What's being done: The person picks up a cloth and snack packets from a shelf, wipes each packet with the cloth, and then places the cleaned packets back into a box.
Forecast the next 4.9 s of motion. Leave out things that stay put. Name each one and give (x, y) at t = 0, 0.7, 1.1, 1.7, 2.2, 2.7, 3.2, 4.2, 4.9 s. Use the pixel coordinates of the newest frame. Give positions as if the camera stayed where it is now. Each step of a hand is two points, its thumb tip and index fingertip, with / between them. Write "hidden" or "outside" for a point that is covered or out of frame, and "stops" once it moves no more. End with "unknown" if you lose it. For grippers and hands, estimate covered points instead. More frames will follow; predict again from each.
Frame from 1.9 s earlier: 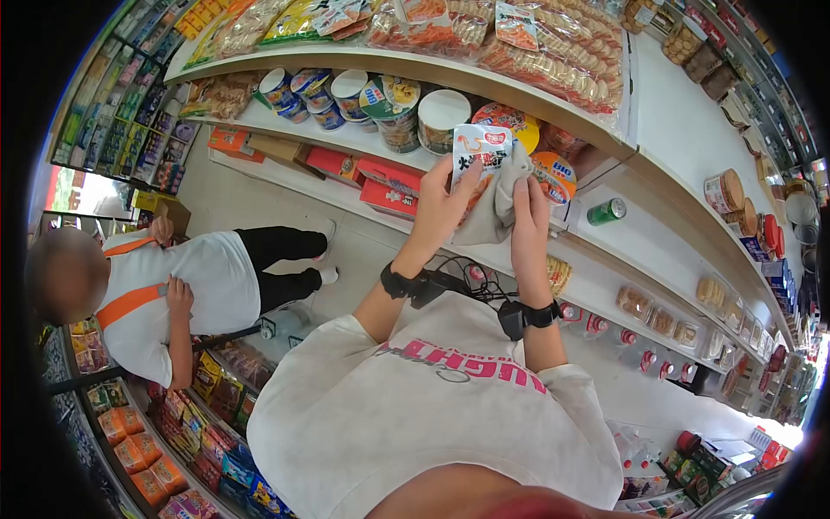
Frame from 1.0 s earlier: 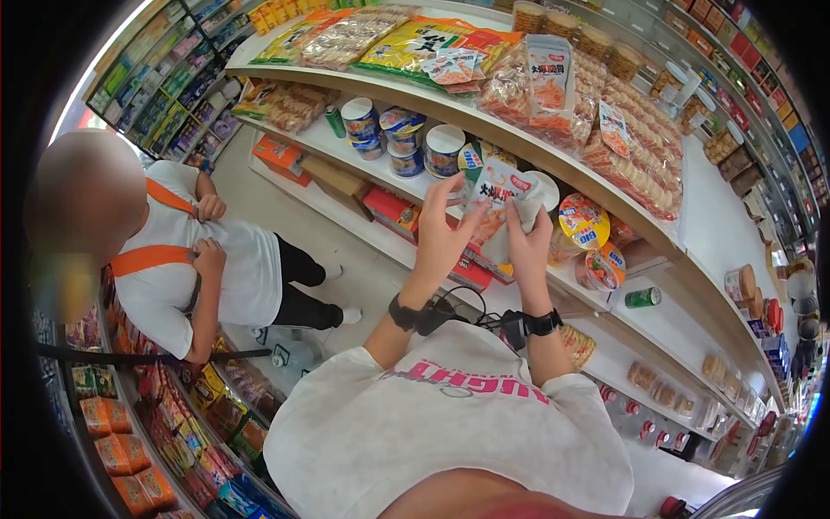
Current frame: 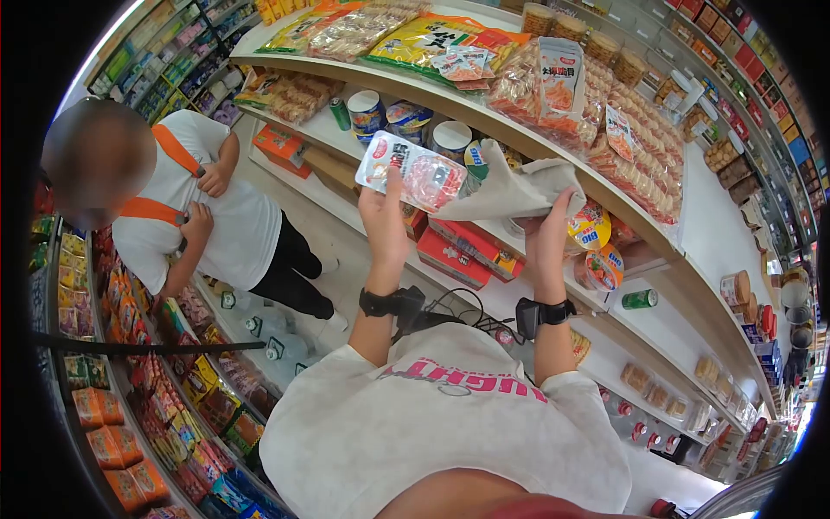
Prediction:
grey cloth: (516, 189) (539, 184) (465, 214) (479, 205) (490, 211) (480, 191) (498, 193) (612, 281) (619, 282)
white and orange snack packet: (411, 171) (441, 206) (452, 226) (466, 252) (465, 212) (457, 173) (462, 181) (608, 269) (626, 265)
left hand: (391, 169)/(393, 157) (430, 187)/(422, 165) (431, 189)/(457, 189) (443, 199)/(454, 198) (387, 182)/(390, 183) (442, 181)/(456, 178) (450, 180)/(456, 185) (605, 274)/(597, 284) (616, 276)/(619, 252)
right hand: (566, 186)/(545, 176) (549, 182)/(542, 174) (458, 244)/(450, 216) (484, 203)/(491, 183) (490, 209)/(495, 193) (487, 191)/(490, 178) (506, 196)/(492, 183) (604, 299)/(617, 274) (608, 301)/(625, 271)

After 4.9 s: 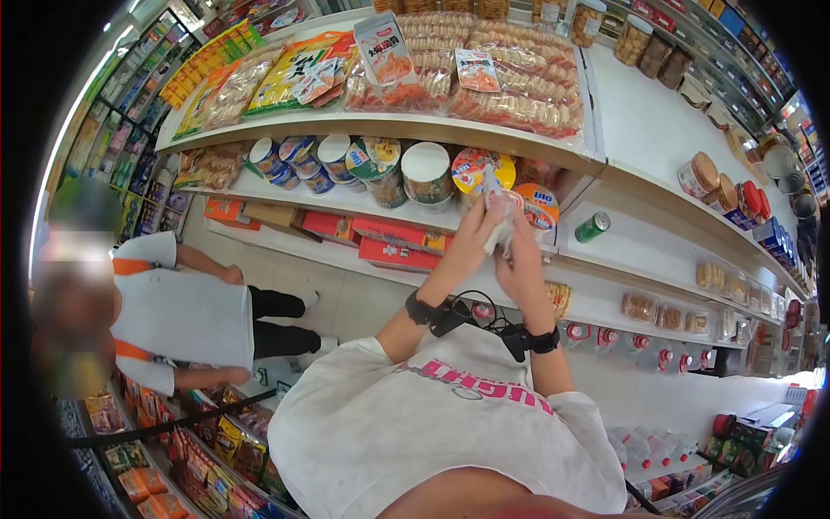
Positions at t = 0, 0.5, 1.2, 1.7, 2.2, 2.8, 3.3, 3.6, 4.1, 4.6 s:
grey cloth: (501, 223) (394, 146) (323, 124) (330, 126) (326, 86) (399, 45) (377, 59) (395, 45) (494, 93) (502, 146)
white and orange snack packet: (501, 201) (390, 142) (319, 112) (350, 83) (304, 85) (315, 82) stops
white and orange snack packet: hidden hidden (369, 48) (369, 48) (369, 48) (369, 48) (371, 39) (360, 48) (403, 86) (466, 153)
left hand: (499, 217)/(496, 191) (372, 135)/(388, 161) (299, 120)/(304, 118) (314, 109)/(316, 90) (300, 97)/(293, 89) (339, 68)/(340, 61) (359, 64)/(350, 43) (359, 61)/(342, 37) (393, 100)/(398, 97) (459, 146)/(468, 137)
right hand: (500, 247)/(500, 209) (395, 158)/(394, 123) (313, 125)/(318, 119) (329, 95)/(329, 99) (312, 92)/(320, 97) (388, 56)/(393, 44) (386, 64)/(382, 47) (393, 55)/(393, 33) (498, 77)/(507, 77) (473, 145)/(477, 143)

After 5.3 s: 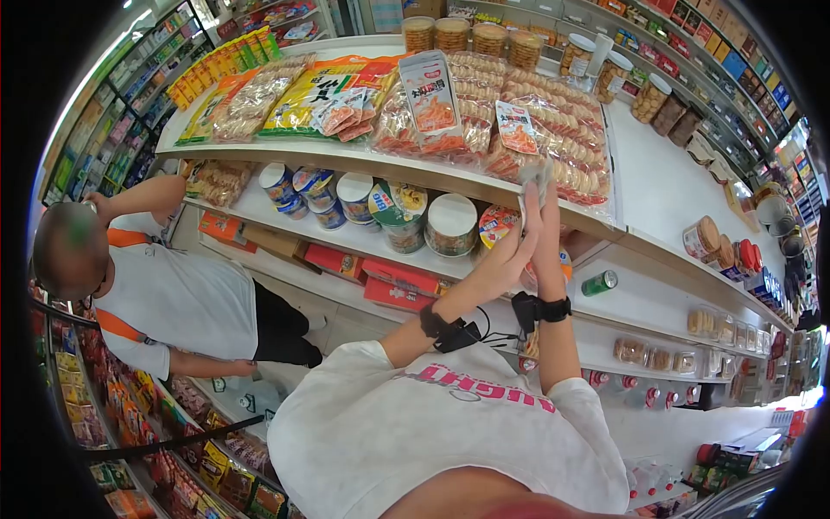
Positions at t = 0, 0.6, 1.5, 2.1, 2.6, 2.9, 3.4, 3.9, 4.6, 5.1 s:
grey cloth: (537, 179) (539, 211) (516, 219) (493, 226) (462, 203) (412, 162) (362, 118) (397, 106) (412, 93) (449, 119)
white and orange snack packet: (525, 214) (512, 214) (490, 193) (457, 217) (438, 202) (390, 175) (340, 116) (348, 101) stops
white and orange snack packet: (431, 99) (431, 99) (431, 99) (431, 99) (431, 99) (431, 99) (431, 99) (431, 99) (431, 91) (434, 122)
left hand: (532, 233)/(536, 210) (508, 214)/(509, 190) (481, 214)/(479, 196) (457, 201)/(459, 200) (421, 208)/(425, 196) (377, 191)/(377, 181) (333, 126)/(331, 120) (351, 113)/(341, 100) (363, 138)/(361, 130) (401, 143)/(380, 106)
right hand: (535, 187)/(538, 176) (512, 225)/(524, 205) (501, 234)/(507, 211) (470, 236)/(476, 229) (435, 211)/(441, 205) (383, 179)/(390, 176) (345, 128)/(362, 111) (378, 120)/(387, 106) (427, 101)/(419, 83) (458, 131)/(445, 87)

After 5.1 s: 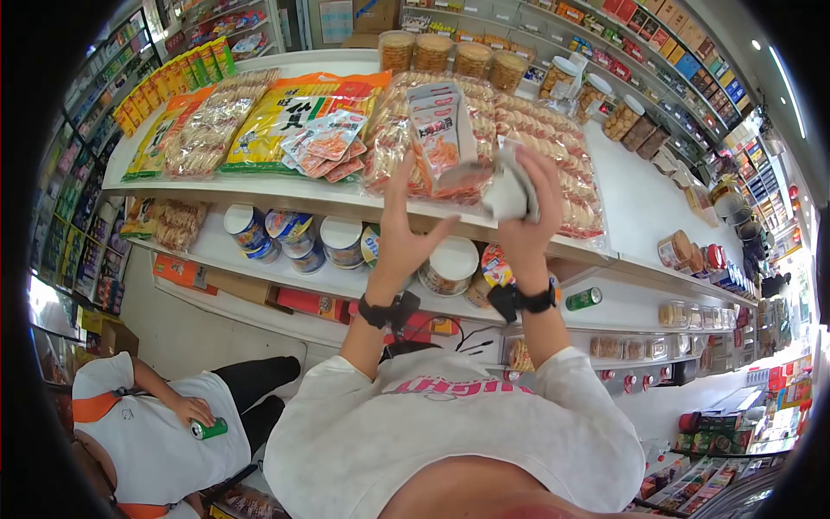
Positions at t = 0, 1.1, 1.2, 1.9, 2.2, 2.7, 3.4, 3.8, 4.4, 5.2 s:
grey cloth: (510, 187) (603, 297) (613, 298) (611, 307) (601, 302) (590, 294) (568, 268) (528, 290) (462, 248) (389, 190)
white and orange snack packet: (464, 174) (532, 290) (534, 291) (575, 309) (566, 301) (551, 287) (539, 256) (507, 262) (422, 221) (328, 144)
left hand: (438, 202)/(417, 158) (555, 299)/(555, 284) (552, 293)/(554, 279) (596, 308)/(588, 280) (600, 310)/(594, 301) (568, 275)/(569, 269) (544, 279)/(549, 275) (510, 268)/(516, 266) (426, 235)/(420, 217) (331, 158)/(318, 145)
right hand: (513, 198)/(514, 153) (605, 300)/(600, 289) (603, 304)/(604, 287) (600, 310)/(589, 301) (598, 319)/(611, 291) (570, 296)/(561, 287) (563, 289)/(579, 253) (521, 293)/(515, 280) (458, 256)/(453, 242) (394, 195)/(393, 166)

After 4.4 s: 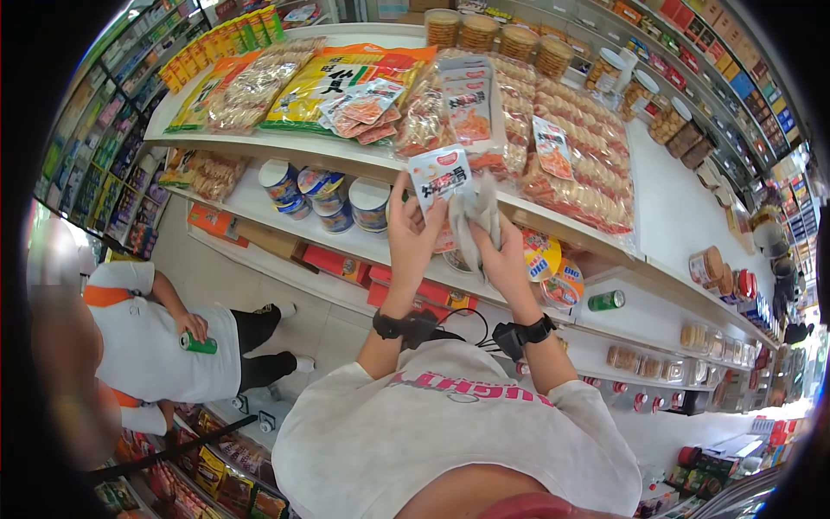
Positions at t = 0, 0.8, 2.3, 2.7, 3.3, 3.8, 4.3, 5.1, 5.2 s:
grey cloth: (476, 218) (409, 151) (478, 163) (458, 187) (561, 232) (524, 248) (568, 231) (572, 237) (564, 253)
white and orange snack packet: (440, 186) (362, 108) stops
white and orange snack packet: (467, 106) (467, 106) (436, 178) (457, 159) (508, 231) (508, 210) (515, 243) (537, 250) (531, 243)
left hand: (439, 199)/(436, 181) (365, 122)/(353, 108) (443, 189)/(438, 149) (457, 205)/(455, 175) (510, 250)/(507, 214) (507, 247)/(509, 217) (521, 249)/(525, 233) (551, 256)/(552, 259) (540, 242)/(542, 243)
right hand: (470, 225)/(468, 211) (413, 156)/(415, 129) (482, 171)/(474, 143) (466, 200)/(468, 160) (557, 218)/(543, 207) (503, 249)/(520, 217) (564, 225)/(549, 216) (573, 247)/(567, 230) (564, 259)/(555, 245)

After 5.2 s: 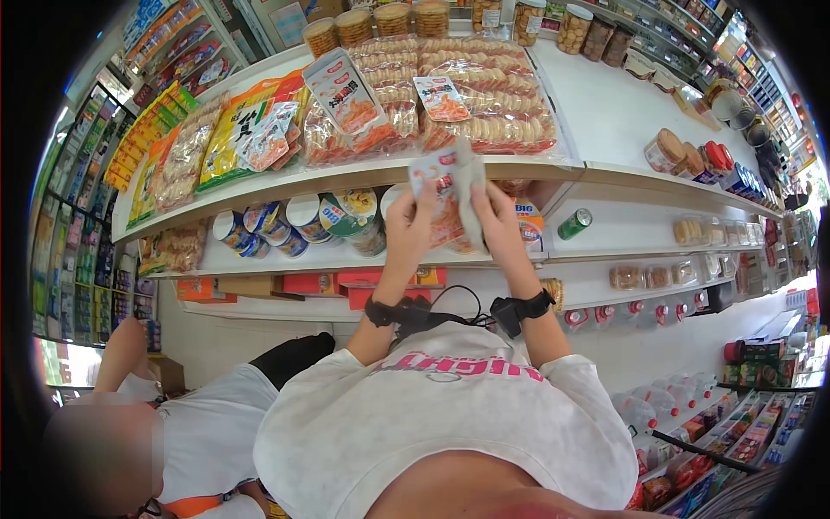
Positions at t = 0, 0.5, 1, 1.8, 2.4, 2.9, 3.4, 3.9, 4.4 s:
grey cloth: (469, 188) (513, 197) (461, 210) (309, 177) (295, 134) (317, 97) (333, 92) (351, 82) (391, 148)
white and orange snack packet: (438, 192) (454, 205) (437, 229) (285, 172) (266, 136) stops
white and orange snack packet: (346, 96) (346, 96) (346, 96) (346, 96) (346, 96) (346, 96) (336, 78) (348, 96) (376, 189)
left hand: (430, 187)/(440, 186) (442, 197)/(444, 195) (440, 234)/(439, 229) (285, 196)/(267, 188) (273, 145)/(249, 142) (266, 155)/(257, 149) (276, 162)/(273, 153) (294, 184)/(291, 175) (366, 200)/(371, 183)
right hand: (468, 193)/(461, 184) (503, 188)/(498, 185) (451, 209)/(450, 204) (305, 190)/(312, 168) (302, 144)/(291, 120) (334, 100)/(329, 85) (351, 91)/(338, 75) (370, 85)/(350, 64) (397, 163)/(389, 129)

